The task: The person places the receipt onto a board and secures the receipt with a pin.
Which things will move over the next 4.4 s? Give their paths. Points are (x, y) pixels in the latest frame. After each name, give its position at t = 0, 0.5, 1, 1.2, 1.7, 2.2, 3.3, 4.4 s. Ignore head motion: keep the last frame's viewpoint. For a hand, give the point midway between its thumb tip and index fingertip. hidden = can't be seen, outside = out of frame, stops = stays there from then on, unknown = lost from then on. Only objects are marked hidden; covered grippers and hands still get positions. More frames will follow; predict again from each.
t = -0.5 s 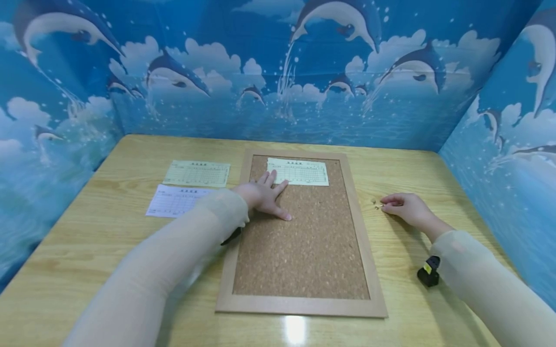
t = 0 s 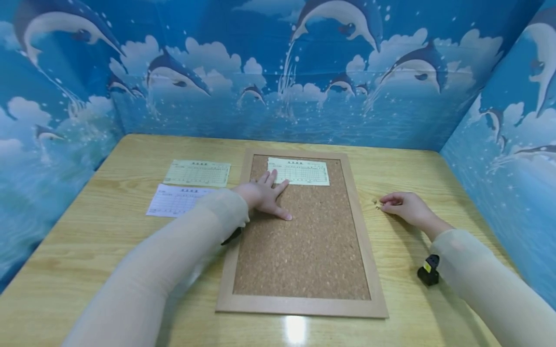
small brass thumbtack: (381, 204) (381, 204) (380, 202) (379, 198) (375, 191) (366, 184) (356, 179) (346, 174)
right hand: (380, 204) (380, 205) (380, 202) (379, 198) (375, 190) (367, 183) (357, 178) (347, 174)

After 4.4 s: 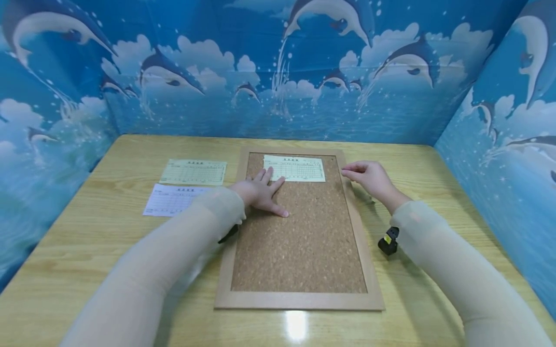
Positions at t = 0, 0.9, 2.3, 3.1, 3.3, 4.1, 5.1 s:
small brass thumbtack: (341, 170) (334, 168) (320, 162) (317, 160) (315, 160) (311, 159) (307, 159)
right hand: (342, 170) (334, 169) (321, 164) (317, 161) (315, 161) (311, 161) (307, 160)

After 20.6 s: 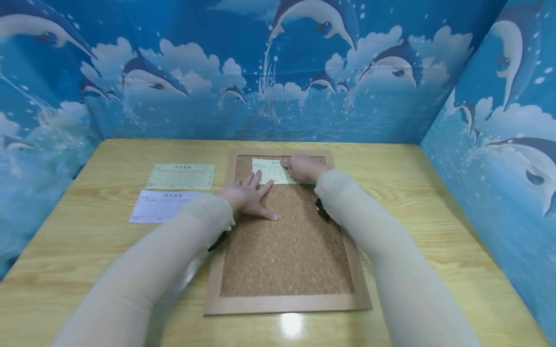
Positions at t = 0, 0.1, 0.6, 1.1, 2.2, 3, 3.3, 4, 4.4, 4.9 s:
right hand: (282, 164) (282, 163) (281, 165) (280, 165) (281, 165) (287, 181) (292, 189) (283, 207) (272, 200) (264, 205)

